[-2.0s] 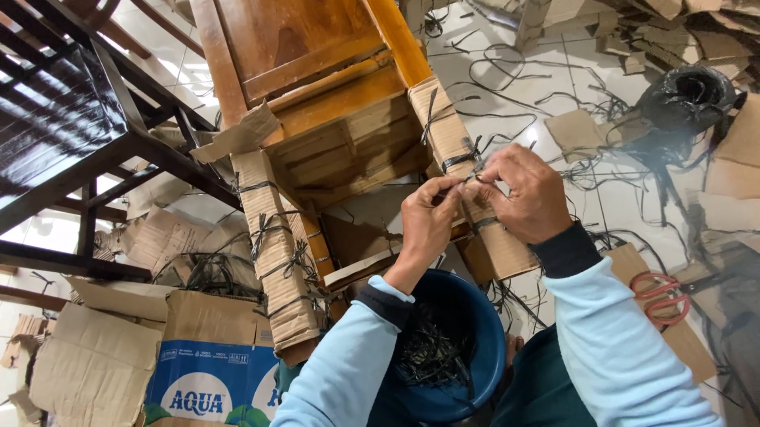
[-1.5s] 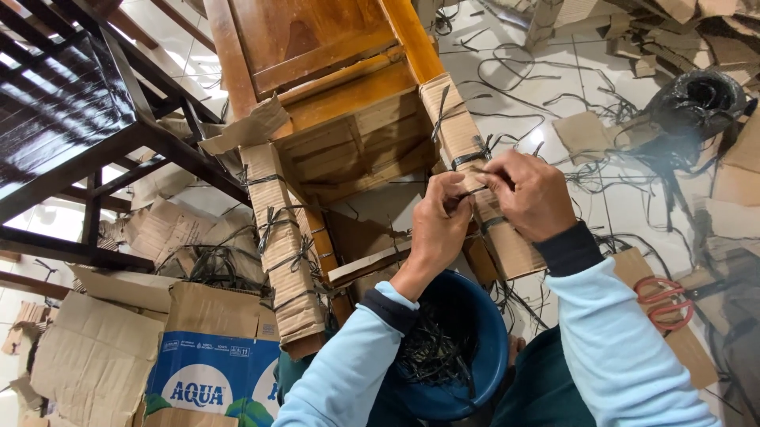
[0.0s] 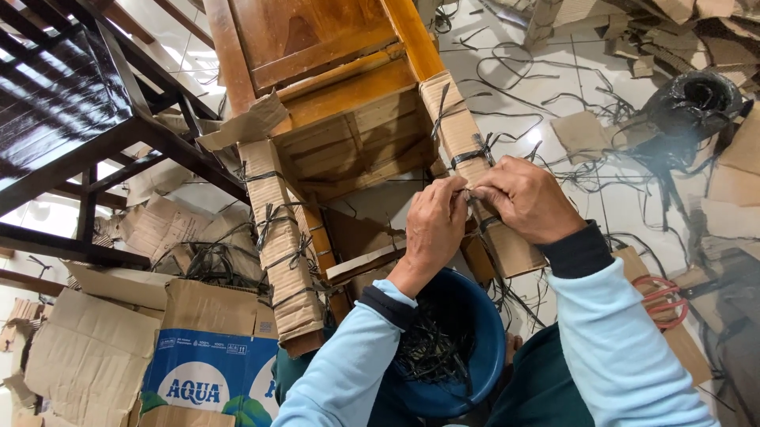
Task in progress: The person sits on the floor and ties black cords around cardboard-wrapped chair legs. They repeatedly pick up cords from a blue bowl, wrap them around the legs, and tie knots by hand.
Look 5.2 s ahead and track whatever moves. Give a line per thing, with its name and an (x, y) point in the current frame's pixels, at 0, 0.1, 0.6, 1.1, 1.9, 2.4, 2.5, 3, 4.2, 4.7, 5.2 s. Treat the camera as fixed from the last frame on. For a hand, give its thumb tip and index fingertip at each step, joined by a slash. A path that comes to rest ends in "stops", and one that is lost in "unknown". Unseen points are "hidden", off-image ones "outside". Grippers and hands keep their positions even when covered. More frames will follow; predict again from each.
black plastic cord: (468, 191) (471, 192) (471, 192) (472, 190) (473, 187) (467, 184) (467, 186) (467, 187) (458, 178) (464, 172) (468, 181)
left hand: (462, 193)/(465, 182) (462, 193)/(463, 183) (465, 195)/(467, 197) (443, 195)/(449, 206) (446, 181)/(456, 193) (466, 184)/(467, 182) (473, 191)/(468, 183) (469, 187)/(471, 183) (467, 180)/(461, 171) (471, 191)/(448, 159) (460, 193)/(446, 161)
right hand: (474, 185)/(474, 188) (475, 184)/(478, 189) (479, 179)/(479, 184) (486, 178)/(497, 177) (482, 174)/(501, 175) (464, 179)/(476, 186) (464, 177)/(474, 186) (478, 166)/(468, 163) (465, 181)/(468, 173) (472, 176)/(473, 174) (472, 182)/(474, 181)

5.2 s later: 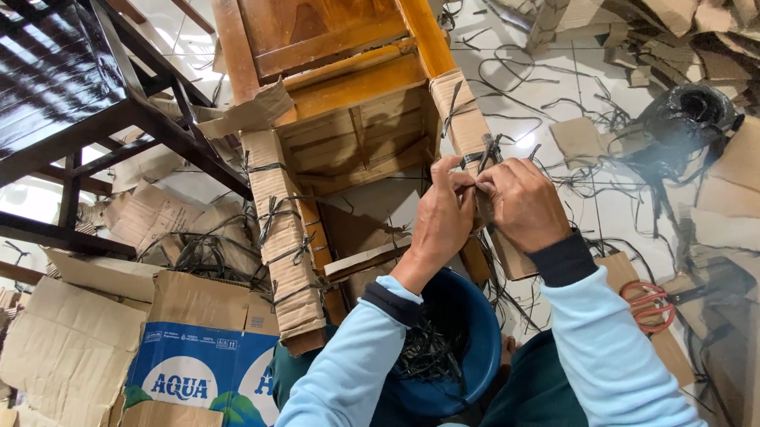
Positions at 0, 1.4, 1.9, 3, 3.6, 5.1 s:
left hand: (468, 193)/(457, 160) (473, 196)/(467, 191) (469, 191)/(469, 191) (474, 193)/(474, 189) (468, 201)/(468, 196) (472, 198)/(467, 207)
right hand: (481, 182)/(482, 181) (480, 177)/(483, 182) (481, 179)/(485, 185) (480, 180)/(481, 183) (483, 171)/(492, 178) (486, 169)/(500, 177)

